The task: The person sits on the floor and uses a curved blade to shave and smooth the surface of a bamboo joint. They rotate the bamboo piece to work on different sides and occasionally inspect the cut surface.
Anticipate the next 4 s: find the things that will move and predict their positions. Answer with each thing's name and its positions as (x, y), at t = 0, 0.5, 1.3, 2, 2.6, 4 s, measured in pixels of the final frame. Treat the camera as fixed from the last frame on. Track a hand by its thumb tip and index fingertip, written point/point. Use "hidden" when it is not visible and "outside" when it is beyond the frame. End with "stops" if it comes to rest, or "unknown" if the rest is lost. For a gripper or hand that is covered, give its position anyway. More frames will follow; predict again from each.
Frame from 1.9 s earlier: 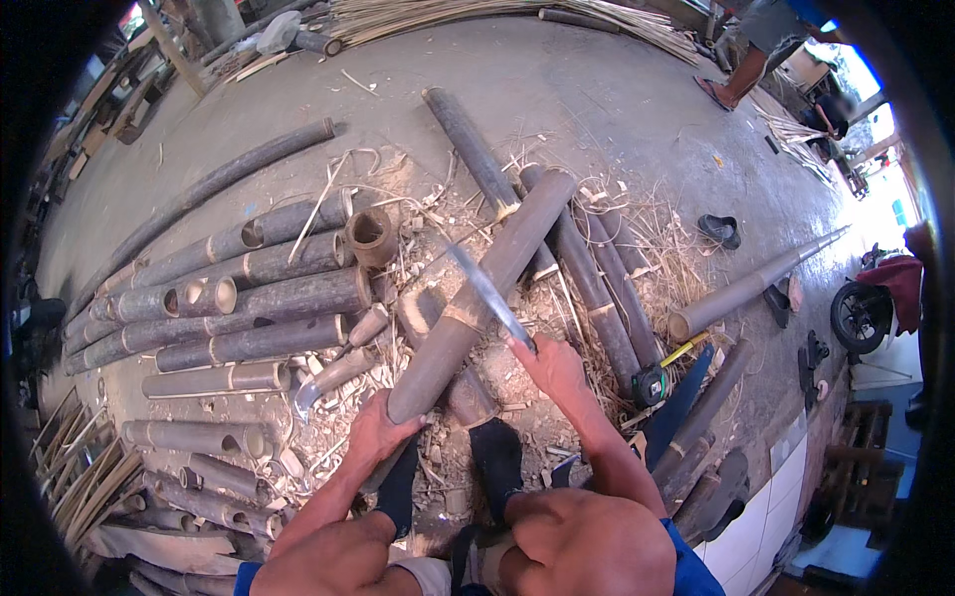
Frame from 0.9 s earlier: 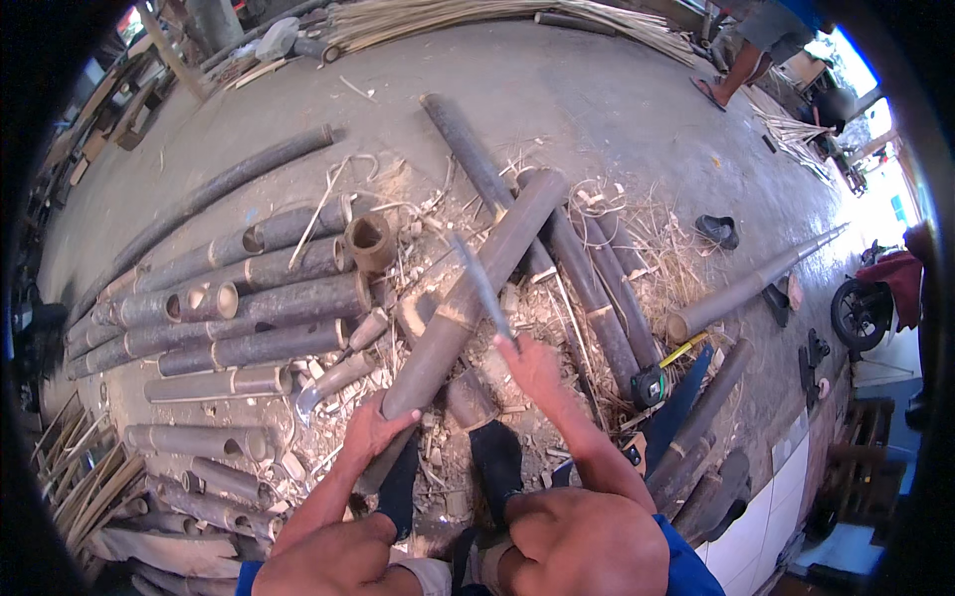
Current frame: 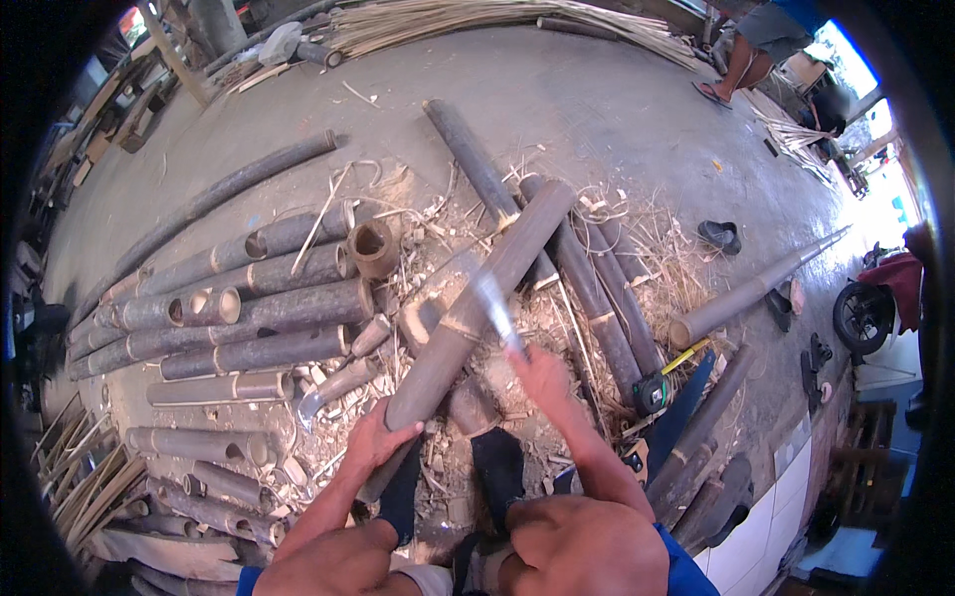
curved steel machete: (497, 310) (438, 377) (504, 302) (503, 309) (477, 324) (480, 318)
right hand: (493, 366)/(519, 367) (480, 404)/(504, 390) (509, 359)/(524, 365) (499, 366)/(517, 369) (493, 374)/(515, 371) (491, 371)/(511, 375)

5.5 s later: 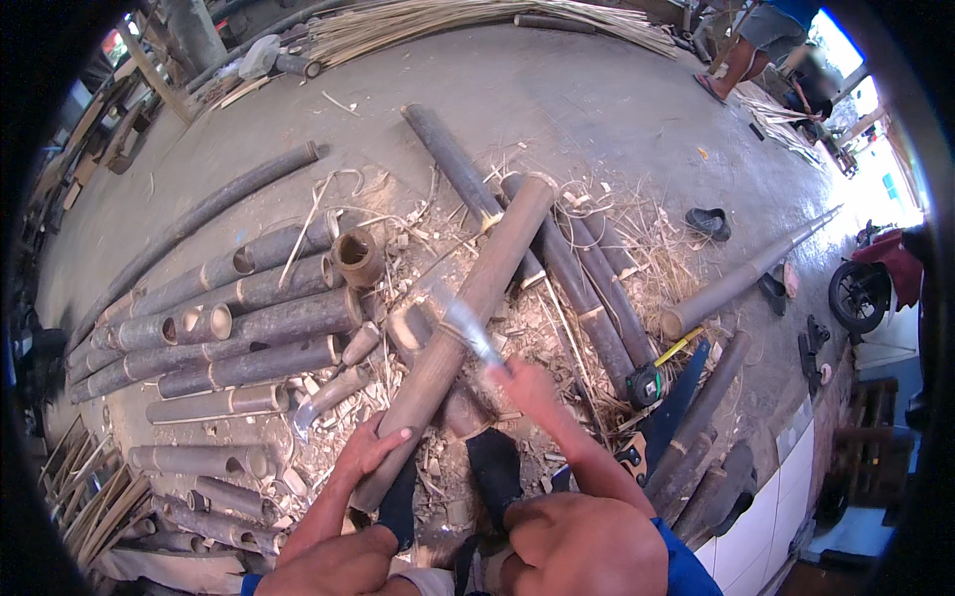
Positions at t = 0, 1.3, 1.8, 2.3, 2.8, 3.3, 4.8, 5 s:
scraped light-brown bamboo tube: (460, 323) (460, 330) (443, 349) (372, 394) (326, 409) (326, 409) (341, 419) (341, 425)
curved steel machete: (473, 331) (503, 320) (565, 382) (558, 382) (548, 376) (555, 381) (551, 390) (541, 377)
left hand: (412, 434)/(391, 413) (419, 435)/(401, 412) (393, 437)/(370, 386) (311, 440)/(291, 395) (264, 461)/(226, 439) (214, 481)/(188, 479) (396, 424)/(371, 380) (391, 436)/(371, 389)
right hand: (485, 369)/(508, 375) (513, 380)/(525, 384) (561, 398)/(562, 421) (553, 405)/(558, 419) (555, 400)/(553, 419) (567, 402)/(545, 423) (542, 432)/(543, 441) (540, 431)/(546, 440)

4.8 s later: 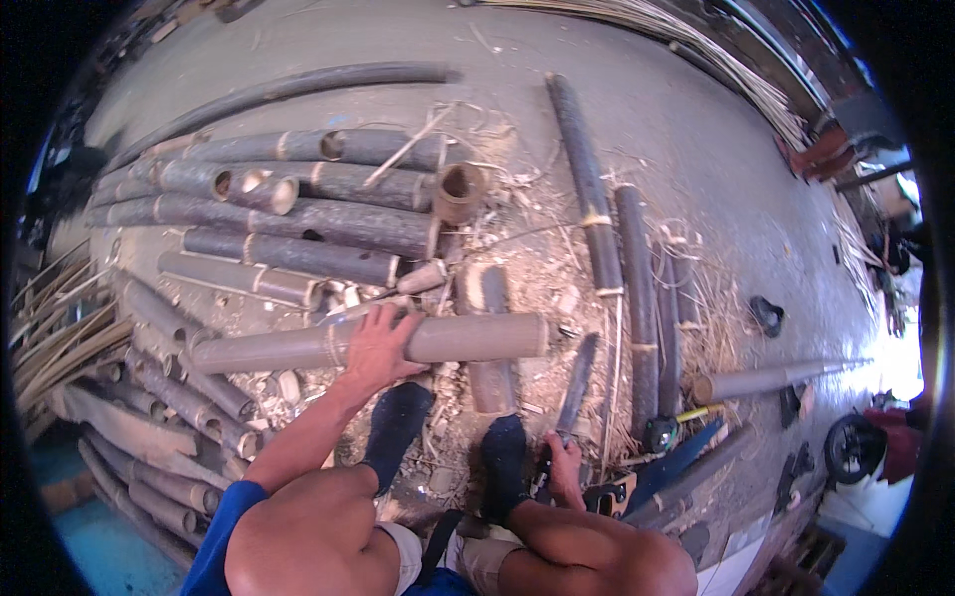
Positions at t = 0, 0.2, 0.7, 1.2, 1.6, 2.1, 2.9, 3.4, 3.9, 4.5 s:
scraped light-brown bamboo tube: (366, 343) (363, 348) (359, 352) (354, 352) stops
curved steel machete: (573, 399) (572, 383) (536, 332) (498, 310) (477, 316) (510, 316) (492, 309) (485, 308) (506, 308) (533, 341)
left hand: (421, 371)/(417, 317) (411, 380)/(411, 325) (442, 378)/(448, 323) (445, 380)/(438, 334) (447, 381)/(443, 332) (448, 377)/(445, 327) (446, 377)/(446, 328) (442, 378)/(442, 329) (442, 374)/(441, 324) (441, 376)/(434, 325)
right hand: (548, 434)/(544, 443) (549, 433)/(549, 444) (542, 397)/(552, 392) (530, 383)/(541, 375) (521, 382)/(535, 374) (524, 378)/(538, 373) (518, 376)/(531, 373) (522, 372)/(536, 366) (525, 376)/(538, 369) (539, 403)/(548, 406)

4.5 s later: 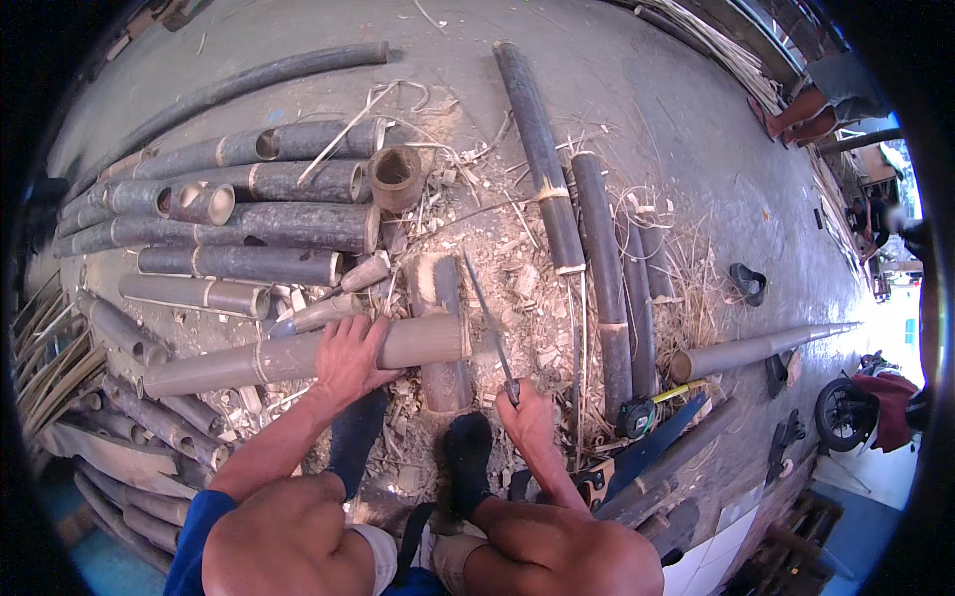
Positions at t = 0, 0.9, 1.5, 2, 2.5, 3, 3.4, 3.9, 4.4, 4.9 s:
curved steel machete: (492, 328) (470, 310) (456, 302) (460, 302) (465, 282) (463, 307) (465, 305) (478, 311) (451, 291) (453, 298)
right hand: (503, 393)/(513, 395) (489, 365)/(505, 362) (485, 364)/(497, 361) (483, 371)/(498, 365) (488, 366)/(501, 356) (489, 363)/(503, 362) (489, 367)/(503, 362) (491, 374)/(505, 374) (484, 369)/(496, 364) (481, 369)/(494, 360)

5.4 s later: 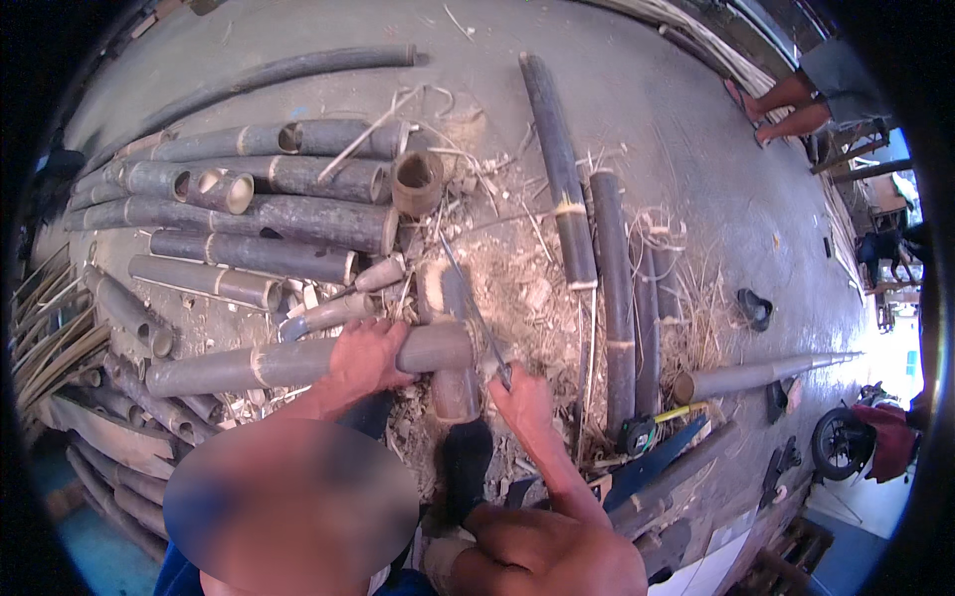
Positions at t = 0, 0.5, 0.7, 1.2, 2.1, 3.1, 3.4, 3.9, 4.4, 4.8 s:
curved steel machete: (476, 310) (476, 317) (487, 330) (463, 320) (466, 304) (458, 314) (455, 305) (479, 316) (476, 316) (456, 310)
left hand: (409, 382)/(401, 331) (383, 387)/(380, 329) (371, 389)/(374, 331) (378, 385)/(373, 332) (383, 388)/(377, 334) (381, 385)/(377, 336) (380, 385)/(378, 336) (380, 385)/(376, 337) (385, 392)/(376, 338) (388, 390)/(377, 338)
right hand: (489, 378)/(504, 375) (488, 386)/(502, 385) (502, 396)/(511, 394) (479, 377)/(493, 370) (488, 379)/(501, 374) (486, 377)/(502, 373) (483, 371)/(497, 362) (491, 375)/(507, 371) (495, 377)/(508, 375) (489, 371)/(505, 366)

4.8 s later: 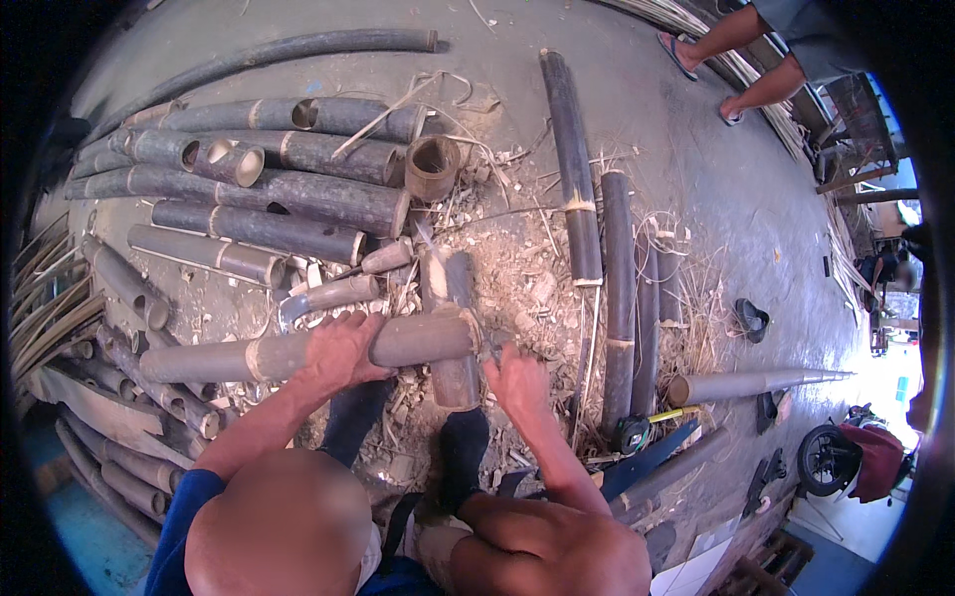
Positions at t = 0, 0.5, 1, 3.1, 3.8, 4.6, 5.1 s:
curved steel machete: (461, 298) (458, 290) (468, 270) (479, 270) (467, 293) (478, 301) (462, 273)

